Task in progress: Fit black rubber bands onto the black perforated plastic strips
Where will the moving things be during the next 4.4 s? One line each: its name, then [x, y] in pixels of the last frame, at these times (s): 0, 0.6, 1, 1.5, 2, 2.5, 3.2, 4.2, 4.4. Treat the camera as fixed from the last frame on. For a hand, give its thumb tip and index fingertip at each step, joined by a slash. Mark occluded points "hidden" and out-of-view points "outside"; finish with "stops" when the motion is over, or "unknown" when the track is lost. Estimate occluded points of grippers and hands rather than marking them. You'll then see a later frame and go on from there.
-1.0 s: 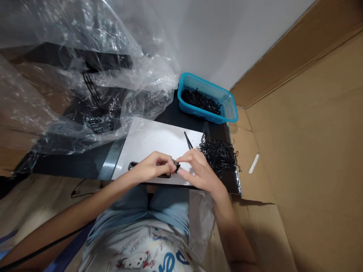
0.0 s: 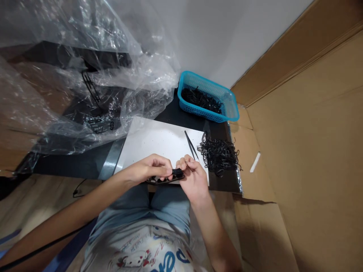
black perforated strip: [164, 178] [157, 161] [154, 171] [140, 166] [149, 149] [167, 150] [160, 164] stops
left hand: [175, 175]/[171, 180] [160, 163]/[158, 170] [157, 169]/[154, 181] [120, 166]/[119, 179] [121, 176]/[146, 156] [119, 168]/[126, 174] [87, 172]/[86, 162] [142, 216]/[135, 200] [151, 214]/[153, 203]
right hand: [186, 164]/[190, 167] [240, 155]/[242, 158] [192, 154]/[180, 148] [159, 164]/[161, 157] unknown

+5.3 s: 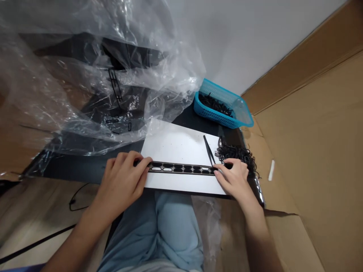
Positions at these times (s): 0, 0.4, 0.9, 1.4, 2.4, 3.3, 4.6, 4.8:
black perforated strip: [179, 168] [183, 170] [183, 181] [180, 183] [176, 181] [173, 175] [178, 176] [178, 175]
left hand: [147, 168]/[150, 160] [147, 165]/[148, 168] [142, 179]/[148, 183] [137, 184]/[146, 182] [136, 174]/[139, 169] [139, 180]/[145, 179] [175, 182]/[174, 185] [179, 185]/[182, 184]
right hand: [217, 171]/[213, 168] [220, 172]/[220, 175] [222, 185]/[219, 188] [222, 188]/[219, 187] [218, 177]/[217, 182] [203, 180]/[199, 179] [195, 179]/[195, 183] [196, 179]/[196, 182]

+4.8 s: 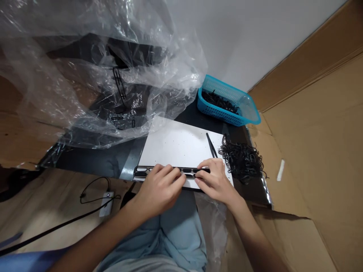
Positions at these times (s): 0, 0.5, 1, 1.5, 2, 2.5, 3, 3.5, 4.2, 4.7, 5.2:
black perforated strip: [179, 171] [181, 172] [178, 174] [178, 174] [178, 174] [178, 174] [171, 175] [182, 169] [177, 174] stops
black tweezers: [212, 146] [212, 146] [214, 143] [173, 206] [152, 206] [142, 193] [145, 196] [179, 181] [161, 201] [165, 197] [168, 194]
left hand: [179, 181]/[182, 180] [185, 185]/[186, 183] [170, 220]/[174, 220] [174, 217]/[178, 205] [152, 210]/[154, 211] [127, 183]/[127, 179] [128, 182]/[128, 177] [127, 180]/[128, 176] [153, 171]/[153, 183] stops
right hand: [197, 176]/[197, 179] [215, 153]/[216, 156] [218, 145]/[222, 150] [190, 205]/[184, 204] [156, 213]/[158, 216] [151, 186]/[150, 186] [158, 185]/[156, 187] [190, 173]/[189, 176] [171, 185]/[169, 187] unknown

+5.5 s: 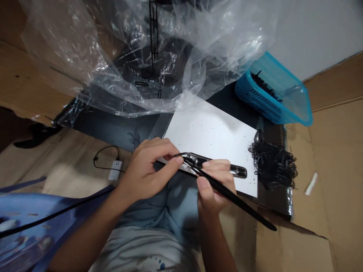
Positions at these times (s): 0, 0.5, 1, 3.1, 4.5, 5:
black perforated strip: [201, 162] [194, 163] [194, 164] [197, 168] stops
black tweezers: [228, 194] [225, 173] [222, 171] [217, 212] [201, 216] [200, 212]
left hand: [180, 157]/[181, 166] [180, 161]/[177, 173] [180, 162]/[177, 175] [177, 164]/[175, 179] [176, 165]/[171, 181] [174, 163]/[171, 179]
right hand: [199, 176]/[201, 177] [206, 171]/[203, 180] [209, 170]/[207, 182] [195, 189]/[195, 188] [188, 188]/[185, 193] [189, 185]/[185, 190]

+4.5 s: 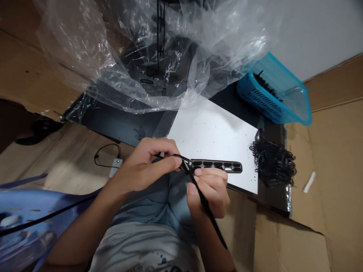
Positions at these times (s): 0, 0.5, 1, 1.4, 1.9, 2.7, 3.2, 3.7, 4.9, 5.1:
black perforated strip: [200, 165] [198, 164] [198, 166] [200, 163] [202, 164] [190, 166] [200, 165] [200, 165] [195, 166] [196, 166]
black tweezers: [206, 206] [205, 203] [241, 187] [260, 179] [253, 195] [218, 197] [225, 203] [226, 203] [227, 180] [245, 197]

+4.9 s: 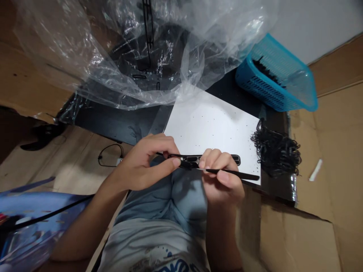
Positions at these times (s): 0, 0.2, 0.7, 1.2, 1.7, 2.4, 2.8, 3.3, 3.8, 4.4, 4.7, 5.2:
black perforated strip: [191, 161] [193, 161] [194, 159] [192, 155] [181, 153] [189, 155] [201, 156] [202, 155] [205, 155] [209, 156] [213, 156] [214, 156]
black tweezers: [226, 173] [245, 189] [243, 177] [230, 179] [230, 178] [225, 176] [223, 195] [221, 193] [222, 175] [231, 165] [253, 201] [233, 200]
right hand: [216, 174]/[216, 181] [219, 167]/[218, 173] [222, 158]/[224, 161] [210, 161]/[213, 161] [209, 159]/[211, 161] [204, 159]/[207, 160] [201, 177]/[201, 184] [197, 175]/[199, 181] [211, 172]/[209, 179] [236, 163]/[234, 173] [228, 179]/[230, 179] [213, 178]/[215, 177]

